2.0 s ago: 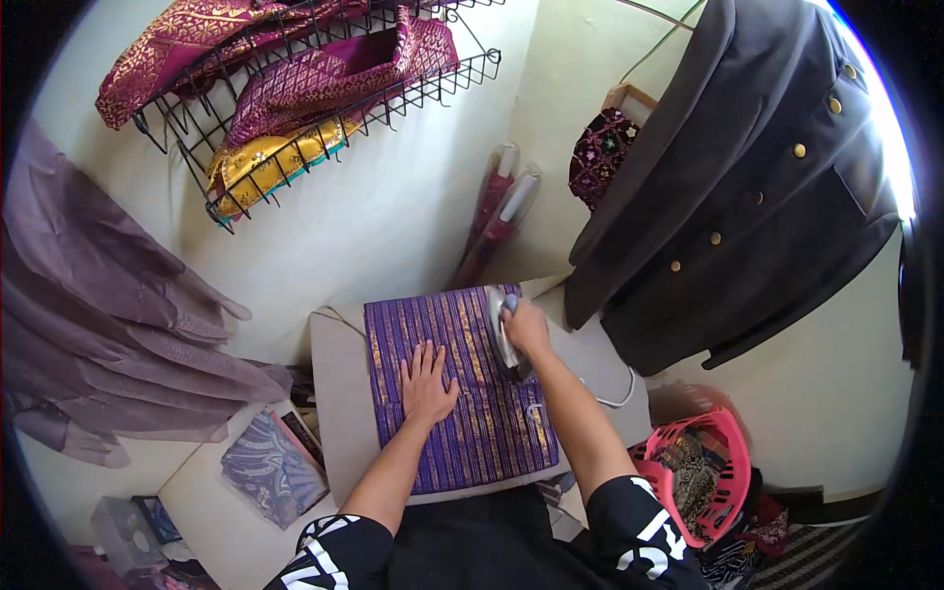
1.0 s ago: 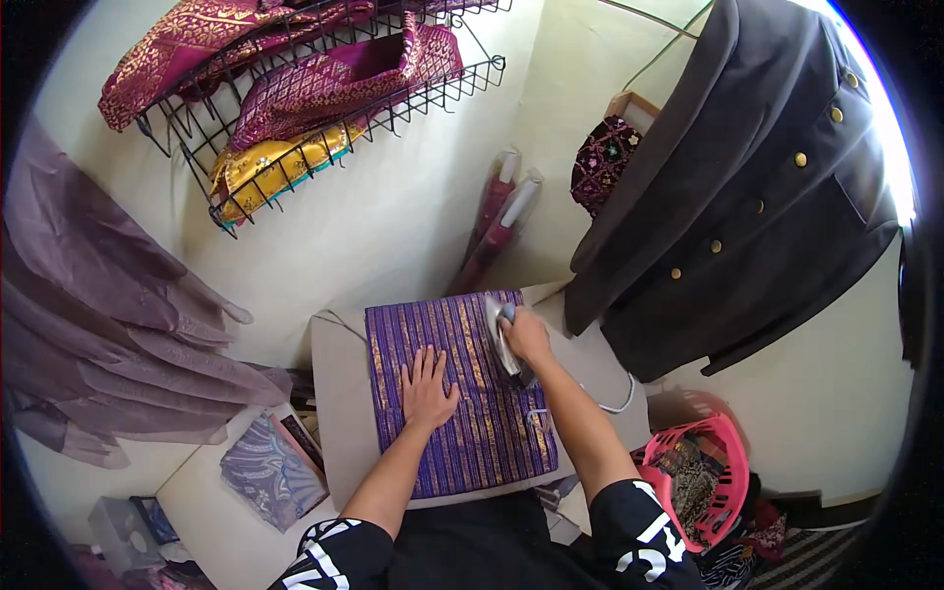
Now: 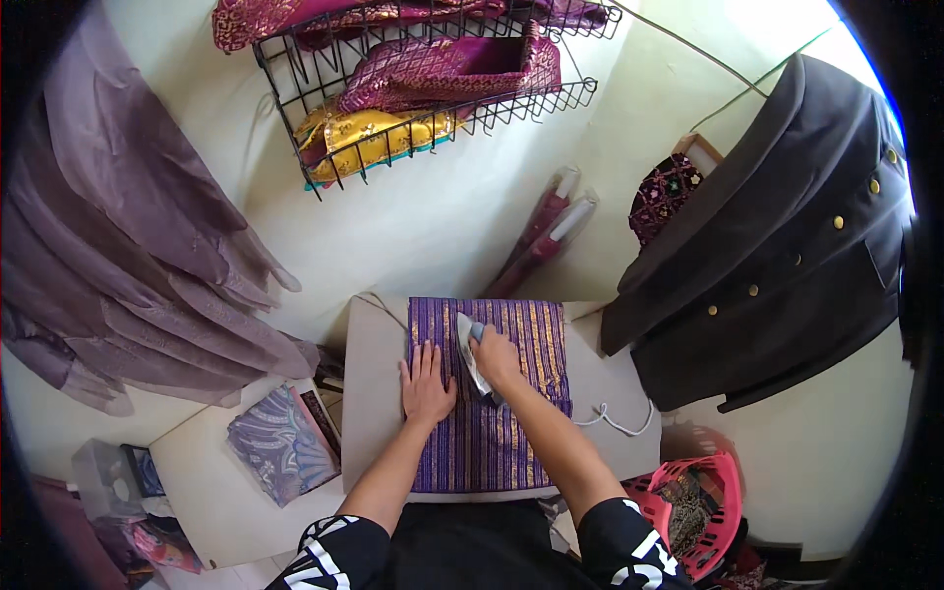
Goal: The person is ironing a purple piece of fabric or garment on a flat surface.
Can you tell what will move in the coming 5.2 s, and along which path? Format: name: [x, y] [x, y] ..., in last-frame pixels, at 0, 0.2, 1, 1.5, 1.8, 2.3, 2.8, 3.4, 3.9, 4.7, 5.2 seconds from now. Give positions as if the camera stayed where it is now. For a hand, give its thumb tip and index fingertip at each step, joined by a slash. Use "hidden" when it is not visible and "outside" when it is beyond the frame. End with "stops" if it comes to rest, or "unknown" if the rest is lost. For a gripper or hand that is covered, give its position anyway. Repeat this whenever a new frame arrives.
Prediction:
silver and blue clothes iron: [478, 358] [477, 349] [442, 349] [433, 348] [431, 339] [434, 338] [456, 362] [464, 378] [506, 371] [539, 339] [545, 346]
right hand: [471, 338]/[487, 340] [469, 326]/[485, 327] [432, 325]/[447, 330] [420, 324]/[437, 328] [420, 315]/[435, 320] [423, 316]/[438, 319] [448, 358]/[458, 344] [457, 377]/[464, 362] [496, 370]/[506, 356] [536, 316]/[546, 323] [543, 324]/[553, 329]

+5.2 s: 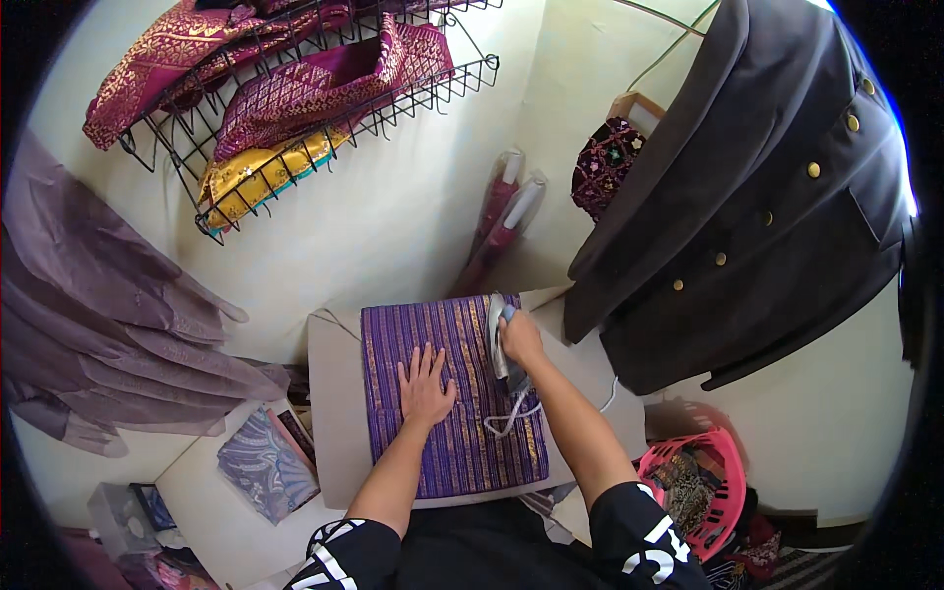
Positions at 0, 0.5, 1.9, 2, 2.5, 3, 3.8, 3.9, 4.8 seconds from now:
silver and blue clothes iron: [506, 341] [506, 343] [446, 327] [450, 321] [455, 329] [490, 337] [449, 360] [443, 365] [431, 382]
right hand: [500, 318]/[513, 321] [499, 322]/[513, 326] [434, 325]/[448, 313] [435, 317]/[450, 307] [441, 321]/[458, 312] [479, 323]/[497, 319] [434, 363]/[446, 348] [429, 368]/[441, 352] [418, 383]/[431, 367]

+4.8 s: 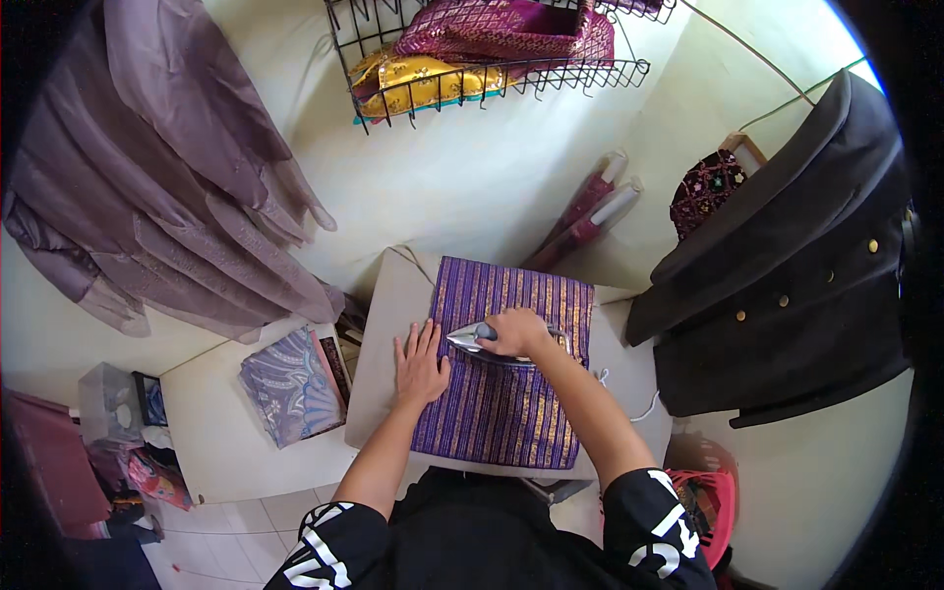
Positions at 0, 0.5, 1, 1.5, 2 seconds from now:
silver and blue clothes iron: [493, 344] [485, 332] [472, 340] [470, 341] [476, 333]
right hand: [481, 341]/[496, 330] [472, 327]/[488, 317] [461, 336]/[477, 324] [459, 337]/[474, 324] [462, 329]/[478, 320]

